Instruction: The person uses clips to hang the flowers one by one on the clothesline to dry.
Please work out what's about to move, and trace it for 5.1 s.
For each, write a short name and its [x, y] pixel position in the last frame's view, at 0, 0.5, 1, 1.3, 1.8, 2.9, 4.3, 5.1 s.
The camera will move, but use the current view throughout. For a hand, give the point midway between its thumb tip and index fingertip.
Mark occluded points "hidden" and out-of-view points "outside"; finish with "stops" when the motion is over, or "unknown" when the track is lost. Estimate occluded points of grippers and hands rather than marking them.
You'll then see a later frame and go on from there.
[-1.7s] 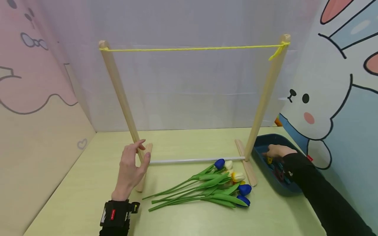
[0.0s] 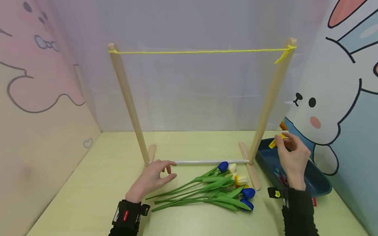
yellow clothespin: [276, 142] [270, 142] [269, 142] [269, 143] [268, 143] [268, 143] [262, 142] [261, 137]
yellow and white tulip: [203, 189] [203, 189] [203, 189] [203, 189] [204, 184] [196, 160] [169, 158] [155, 138]
left hand: [176, 171] [195, 191] [193, 198] [193, 196] [193, 189] [180, 166] [157, 149] [147, 132]
right hand: [277, 135] [272, 136] [271, 136] [271, 136] [269, 136] [270, 136] [264, 137] [264, 134]

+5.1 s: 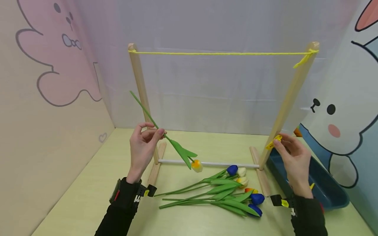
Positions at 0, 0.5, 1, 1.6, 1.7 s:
yellow clothespin: [273, 142] [262, 134] [244, 121] [224, 102] hidden
yellow and white tulip: [166, 136] [164, 127] [161, 114] [157, 101] hidden
left hand: [159, 130] [162, 124] [163, 115] [160, 104] unknown
right hand: [276, 138] [265, 130] [250, 124] [221, 103] unknown

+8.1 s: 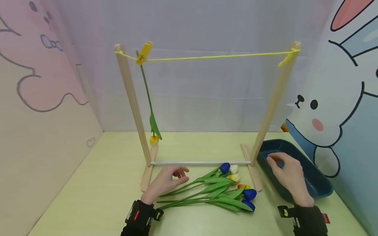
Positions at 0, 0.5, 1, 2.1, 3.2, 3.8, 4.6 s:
dark red clothespin: hidden hidden hidden [287, 166] [255, 155] [253, 156] [252, 159]
left hand: [189, 176] [190, 183] [189, 185] [189, 185] [188, 187] [187, 192] [186, 192]
right hand: [267, 158] [281, 171] [280, 175] [284, 168] [251, 154] [250, 150] [249, 153]

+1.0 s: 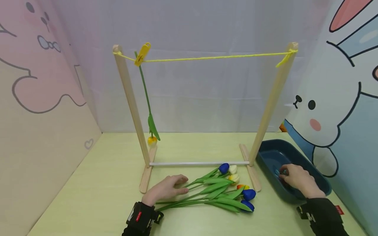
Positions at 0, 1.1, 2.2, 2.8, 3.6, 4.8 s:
dark red clothespin: hidden [285, 166] [254, 155] [252, 156] stops
left hand: [188, 186] [188, 186] [187, 188] [186, 193] stops
right hand: [279, 175] [283, 168] [250, 154] stops

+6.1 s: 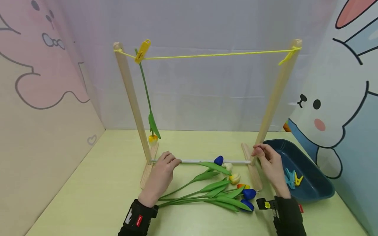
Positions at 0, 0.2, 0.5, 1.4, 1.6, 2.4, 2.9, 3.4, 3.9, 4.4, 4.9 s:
dark red clothespin: [256, 151] [255, 149] [255, 149] [252, 150] [249, 146] [235, 130] [220, 115] [206, 104] [192, 84] [182, 62] hidden
white tulip: [195, 163] [191, 156] [187, 146] [173, 150] [168, 146] [166, 131] [166, 118] [167, 109] [165, 101] [166, 99] hidden
left hand: [178, 164] [172, 156] [164, 150] [153, 143] [153, 137] [159, 117] [164, 108] [166, 100] [164, 92] [165, 88] unknown
right hand: [254, 148] [254, 147] [256, 145] [254, 146] [252, 144] [237, 128] [219, 117] [203, 106] [189, 85] [178, 63] unknown

